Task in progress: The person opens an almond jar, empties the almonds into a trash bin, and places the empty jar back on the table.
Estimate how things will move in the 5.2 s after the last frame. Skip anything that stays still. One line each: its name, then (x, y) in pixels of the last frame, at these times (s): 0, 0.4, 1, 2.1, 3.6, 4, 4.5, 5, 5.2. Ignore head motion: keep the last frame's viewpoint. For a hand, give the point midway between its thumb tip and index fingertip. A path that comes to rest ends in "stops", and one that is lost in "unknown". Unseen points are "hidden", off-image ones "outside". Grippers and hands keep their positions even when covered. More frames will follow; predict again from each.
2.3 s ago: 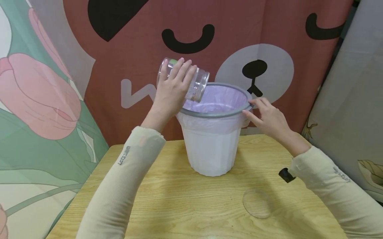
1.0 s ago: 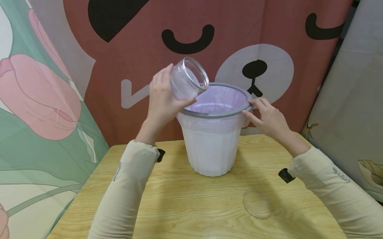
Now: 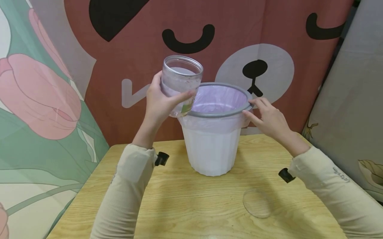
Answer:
clear plastic almond jar: (180, 86) (180, 88) (180, 90) (186, 95) (193, 98) (198, 104) (204, 115) (205, 123) (206, 126)
left hand: (183, 81) (182, 82) (184, 84) (187, 89) (194, 94) (200, 100) (205, 112) (206, 119) (206, 121)

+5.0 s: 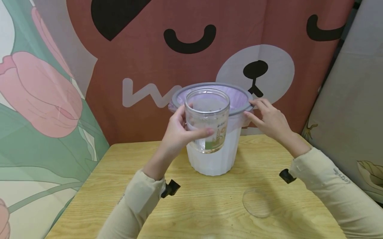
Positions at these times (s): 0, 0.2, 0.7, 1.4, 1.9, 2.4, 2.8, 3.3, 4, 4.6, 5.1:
clear plastic almond jar: (207, 121) (207, 124) (208, 132) (213, 142) (215, 150) (216, 157) (217, 163) (217, 167) (219, 173) (218, 177) (218, 180)
left hand: (208, 117) (208, 119) (209, 127) (213, 135) (215, 144) (216, 150) (218, 155) (217, 160) (220, 167) (219, 173) (219, 177)

